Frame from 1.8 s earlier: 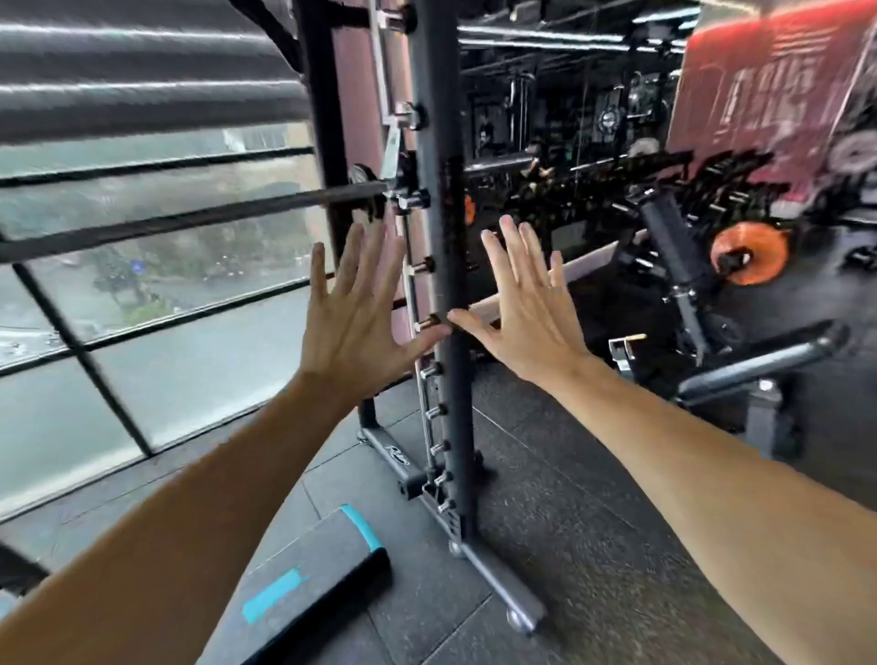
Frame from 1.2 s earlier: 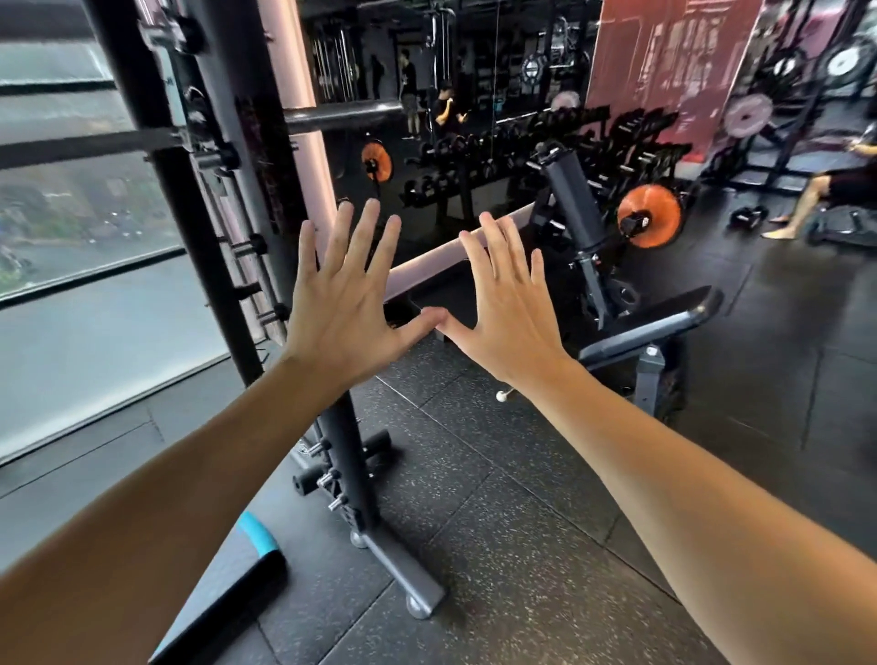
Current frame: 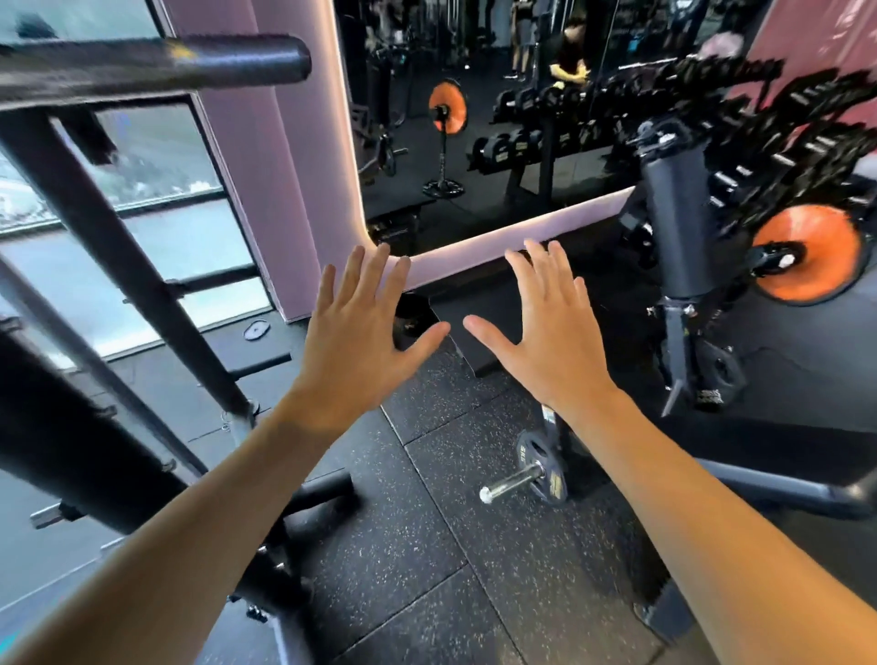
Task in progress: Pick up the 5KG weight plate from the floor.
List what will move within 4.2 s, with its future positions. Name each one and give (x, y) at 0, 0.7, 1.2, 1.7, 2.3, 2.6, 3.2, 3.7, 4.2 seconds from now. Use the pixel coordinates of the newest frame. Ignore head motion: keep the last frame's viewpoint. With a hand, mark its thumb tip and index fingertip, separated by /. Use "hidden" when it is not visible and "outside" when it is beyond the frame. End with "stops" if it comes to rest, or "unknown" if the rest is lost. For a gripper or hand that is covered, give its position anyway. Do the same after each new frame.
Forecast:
left hand: (442, 320)/(400, 257) (418, 231)/(382, 194) (381, 168)/(350, 142) (374, 142)/(344, 126) (377, 130)/(349, 125) (353, 145)/(327, 144) (307, 178)/(287, 183) (320, 267)/(308, 275) (351, 326)/(343, 332)
right hand: (473, 310)/(516, 251) (438, 220)/(457, 182) (393, 162)/(411, 131) (379, 141)/(391, 118) (383, 127)/(385, 118) (360, 143)/(362, 137) (313, 174)/(317, 172) (329, 257)/(331, 254) (364, 325)/(372, 318)

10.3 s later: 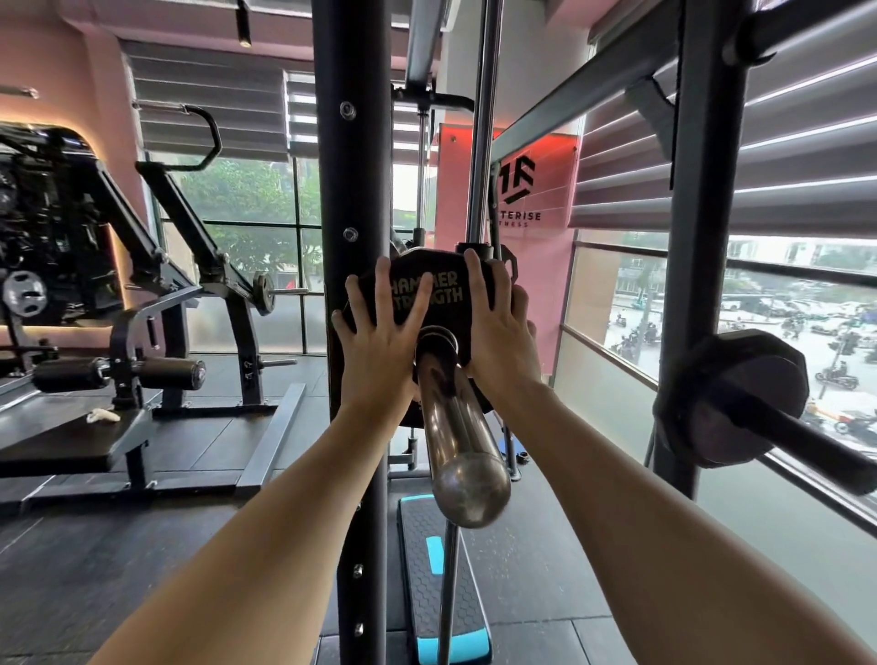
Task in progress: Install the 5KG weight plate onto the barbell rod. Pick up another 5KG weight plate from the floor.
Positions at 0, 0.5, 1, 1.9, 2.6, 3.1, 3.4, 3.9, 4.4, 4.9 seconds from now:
black 5KG weight plate: (436, 344) (441, 348) (541, 354) hidden hidden hidden hidden hidden hidden hidden
left hand: (424, 370)/(417, 277) (413, 301)/(418, 256) outside/(768, 231) outside outside outside outside outside outside outside
right hand: (471, 346)/(472, 252) (502, 295)/(513, 249) (848, 329)/(871, 265) outside outside outside outside outside outside outside

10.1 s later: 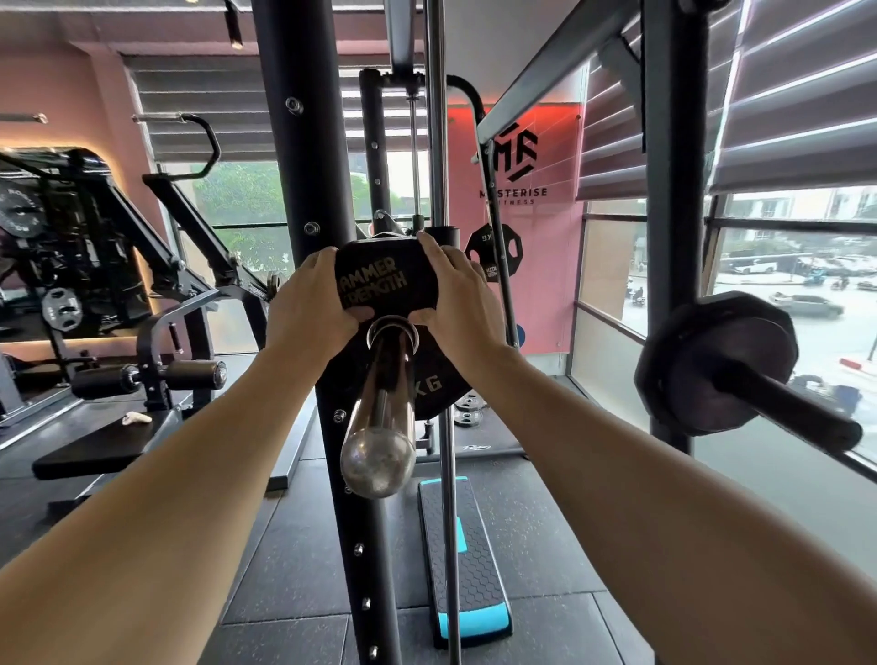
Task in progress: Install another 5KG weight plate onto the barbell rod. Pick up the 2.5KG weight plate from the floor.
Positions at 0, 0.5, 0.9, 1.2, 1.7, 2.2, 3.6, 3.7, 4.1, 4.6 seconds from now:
black 5KG weight plate: (392, 335) (411, 319) stops
left hand: (372, 312)/(336, 259) (585, 276)/(535, 224) outside/(848, 346) outside outside outside outside outside outside outside
right hand: (410, 317)/(427, 234) (596, 282)/(621, 239) outside outside outside outside outside outside outside outside

